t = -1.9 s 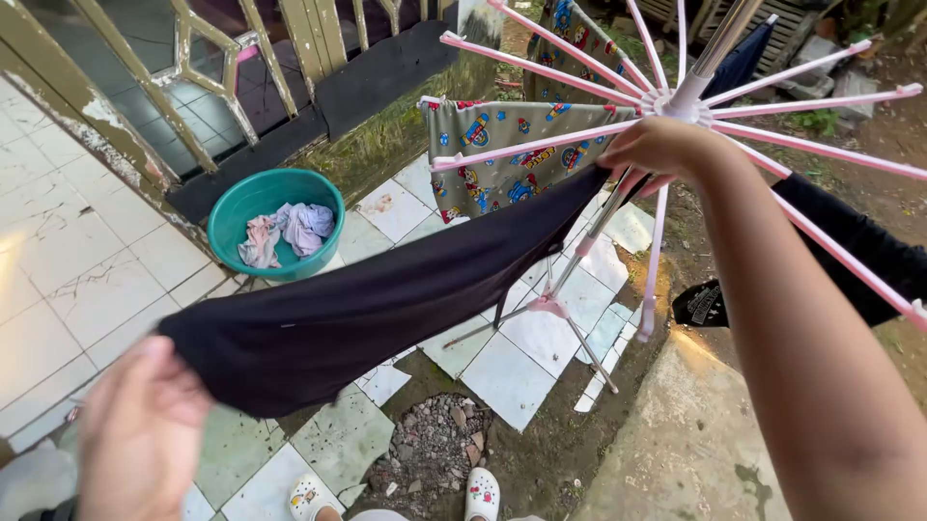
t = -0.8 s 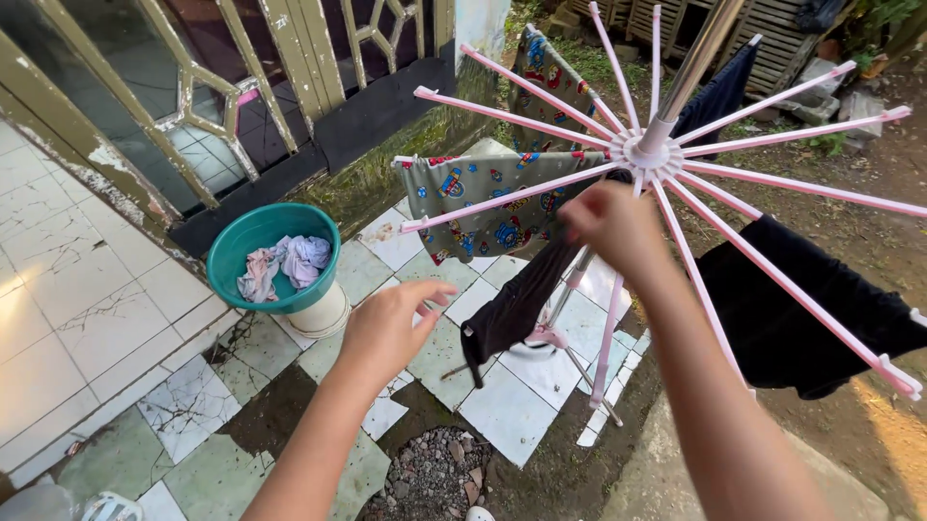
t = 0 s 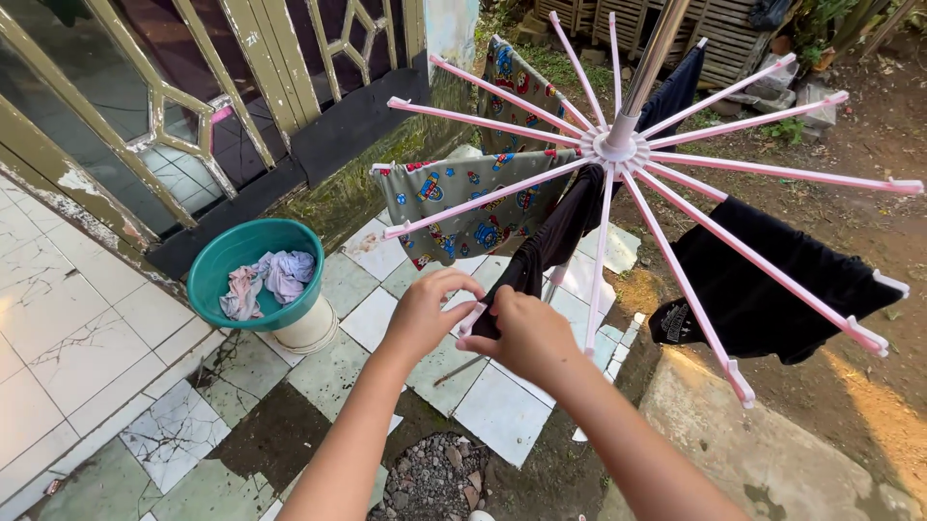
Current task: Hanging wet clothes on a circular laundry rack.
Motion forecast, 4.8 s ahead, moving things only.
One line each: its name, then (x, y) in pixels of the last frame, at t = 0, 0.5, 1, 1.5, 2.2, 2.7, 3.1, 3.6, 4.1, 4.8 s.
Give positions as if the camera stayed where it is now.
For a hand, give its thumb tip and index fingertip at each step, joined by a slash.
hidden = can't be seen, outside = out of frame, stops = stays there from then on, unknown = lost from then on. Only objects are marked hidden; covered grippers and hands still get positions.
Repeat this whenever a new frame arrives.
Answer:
dark navy camisole: (539, 253) (533, 253) (578, 319) stops
pale lilac underwear: (287, 272) (287, 272) (287, 272) (287, 272) (287, 272) (287, 272) (278, 278) (257, 305) (226, 272) (232, 274)
left hand: (475, 302)/(475, 292) (426, 330)/(432, 322) (295, 257)/(276, 189) (118, 241)/(90, 166) (112, 216)/(95, 162) (168, 257)/(187, 227) (220, 270)/(229, 264) (246, 304)/(248, 306) (200, 252)/(201, 252) (227, 267)/(211, 258)
right hand: (463, 347)/(498, 315) (443, 322)/(474, 313) (299, 262)/(277, 184) (153, 255)/(110, 181) (176, 197)/(140, 153) (266, 243)/(256, 214) (262, 263)/(285, 248) (217, 298)/(226, 292) (259, 272)/(263, 254) (238, 234)/(252, 234)

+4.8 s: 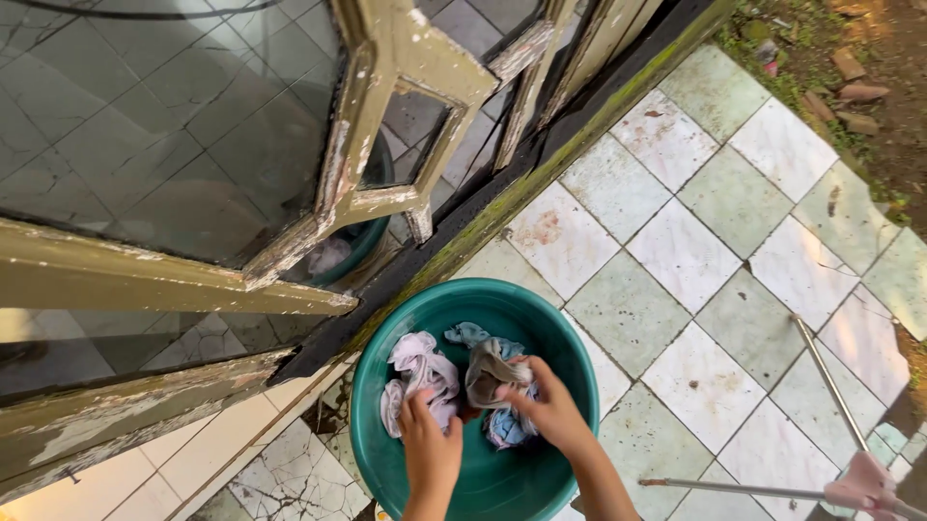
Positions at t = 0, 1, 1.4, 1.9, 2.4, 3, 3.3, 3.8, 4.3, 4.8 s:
pink circular drying rack: (866, 489) (866, 489) (866, 489) (866, 489) outside outside outside outside stops
pale lilac underwear: (424, 370) (461, 405) outside outside outside outside outside outside outside outside
beige underwear: (492, 376) (570, 390) outside hidden outside outside outside outside outside outside
left hand: (453, 412)/(419, 385) (454, 422)/(457, 399) outside/(619, 506) outside outside outside outside unknown
right hand: (500, 392)/(507, 367) (613, 412)/(657, 371) outside unknown

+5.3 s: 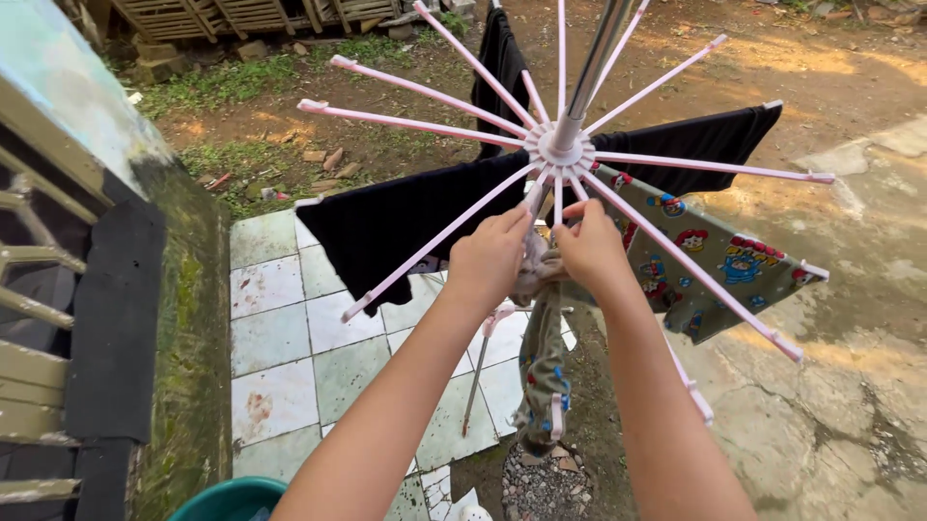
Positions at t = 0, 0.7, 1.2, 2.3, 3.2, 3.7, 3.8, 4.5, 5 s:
pale lilac underwear: (532, 239) (496, 277) (470, 306) (470, 306) (470, 306) (470, 306) (470, 306) (470, 306) hidden
beige underwear: (546, 272) (531, 303) (513, 423) (434, 422) (493, 306) (504, 267) (501, 264) (493, 297) (493, 297)
left hand: (524, 250)/(529, 215) (463, 259)/(484, 293) (435, 478)/(472, 448) (308, 404)/(355, 430) (454, 323)/(457, 303) (472, 305)/(471, 285) (470, 302)/(470, 287) (201, 387)/(176, 336) outside
right hand: (558, 228)/(573, 216) (536, 268)/(511, 208) (478, 380)/(461, 307) (367, 427)/(356, 409) (483, 249)/(493, 250) (498, 242)/(513, 232) (499, 240)/(517, 231) (227, 370)/(193, 315) outside

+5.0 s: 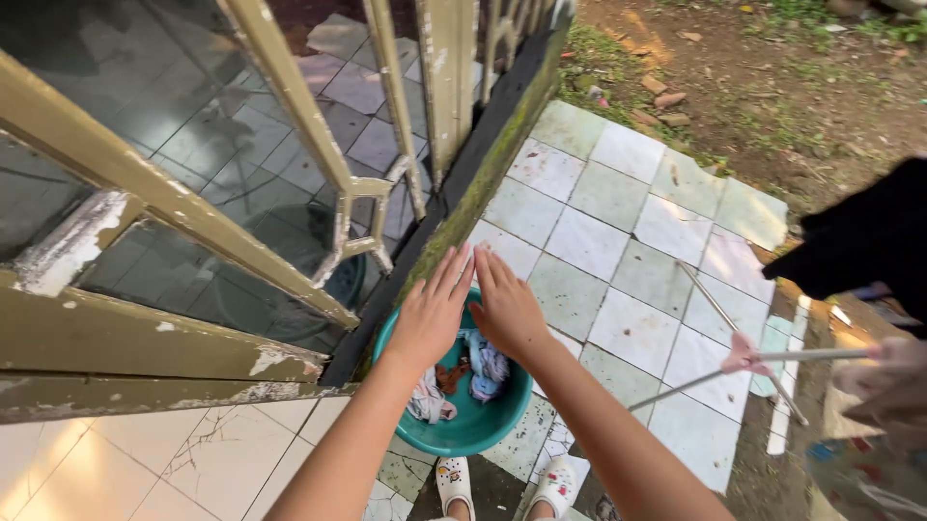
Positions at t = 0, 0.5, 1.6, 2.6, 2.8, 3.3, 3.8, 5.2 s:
grey-taupe underwear: (430, 398) (430, 398) (447, 326) (670, 239) (673, 266) (640, 332) (729, 269) (819, 383)
left hand: (455, 296)/(469, 258) (382, 397)/(394, 363) (397, 328)/(395, 315) (688, 327)/(625, 273) (660, 296)/(670, 290) (683, 298)/(690, 234) (697, 281)/(709, 292) (673, 248)/(655, 227)
right hand: (474, 308)/(480, 249) (446, 386)/(436, 362) (477, 270)/(476, 285) (730, 206)/(712, 143) (722, 226)/(722, 167) (740, 273)/(674, 283) (781, 258)/(784, 179) outside/(895, 273)

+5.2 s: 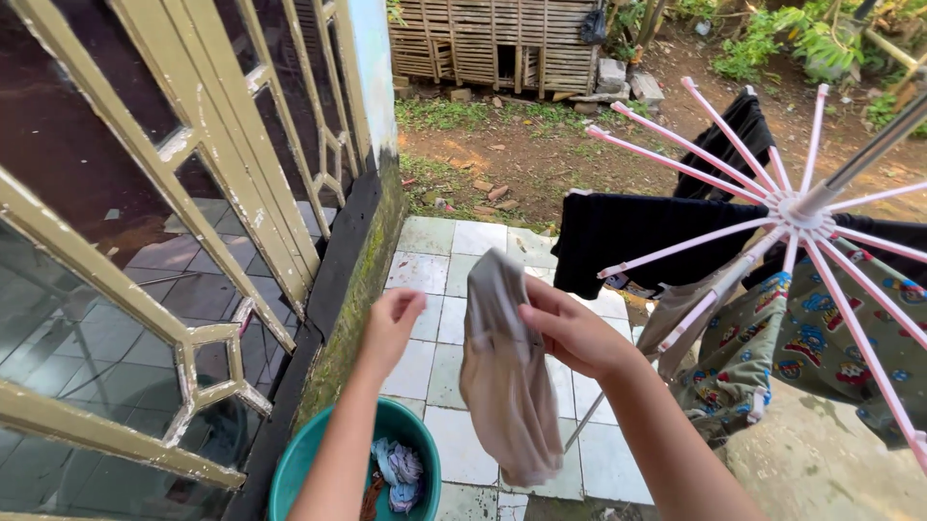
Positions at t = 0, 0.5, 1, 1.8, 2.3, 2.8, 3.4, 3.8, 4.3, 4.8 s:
pink circular drying rack: (801, 216) (801, 216) (801, 216) (801, 216) (801, 216) (795, 216) (778, 220) (780, 221) (793, 217) (803, 219)
grey-taupe underwear: (507, 369) (614, 373) (691, 338) (710, 339) (697, 363) outside stops
left hand: (427, 314)/(417, 302) (580, 336)/(580, 349) (688, 325)/(677, 319) (670, 320)/(673, 310) (652, 339)/(662, 332) (621, 218)/(627, 207) (687, 222)/(687, 186) (679, 214)/(677, 176) (652, 230)/(642, 193) (652, 214)/(661, 171)
right hand: (526, 303)/(496, 286) (614, 337)/(624, 347) (705, 294)/(704, 290) (656, 346)/(695, 312) (668, 358)/(697, 317) (610, 292)/(617, 275) (730, 365)/(762, 296) (798, 344)/(812, 294) (699, 269)/(699, 228) (717, 302)/(716, 300)

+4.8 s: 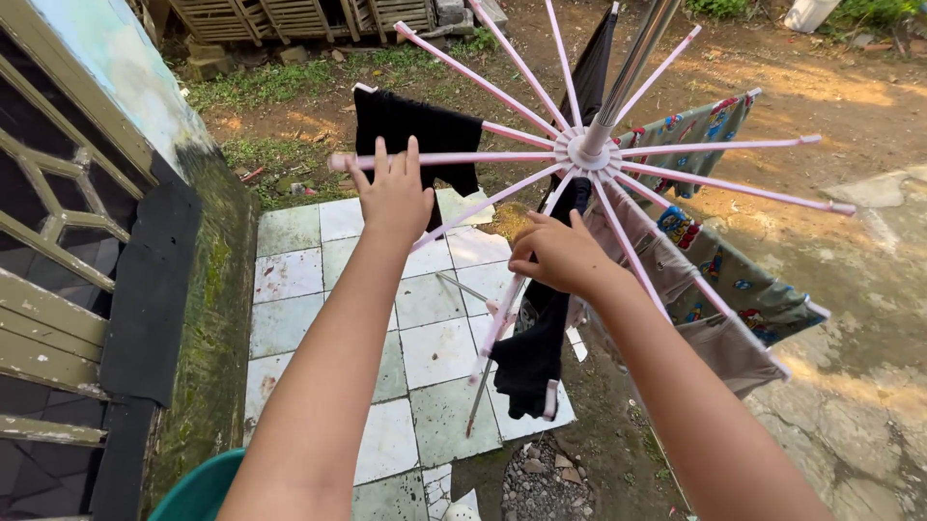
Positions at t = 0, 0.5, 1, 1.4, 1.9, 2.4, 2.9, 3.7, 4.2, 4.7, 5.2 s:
pink circular drying rack: (588, 153) (589, 159) (573, 148) (577, 151) (578, 145) (458, 345) stops
small light blue garment: outside outside outside outside outside outside outside outside outside outside (137, 476)
left hand: (428, 188)/(414, 135) (498, 307)/(495, 285) (442, 207)/(430, 171) (453, 250)/(420, 193) (454, 247)/(429, 224) (302, 269)/(257, 209) outside outside outside outside outside/(42, 511)
right hand: (516, 275)/(520, 270) (517, 230)/(511, 212) (545, 211)/(554, 210) (552, 191)/(562, 169) (486, 218)/(478, 176) (305, 280)/(271, 217) outside outside/(276, 515) outside outside (128, 466)/(147, 464)

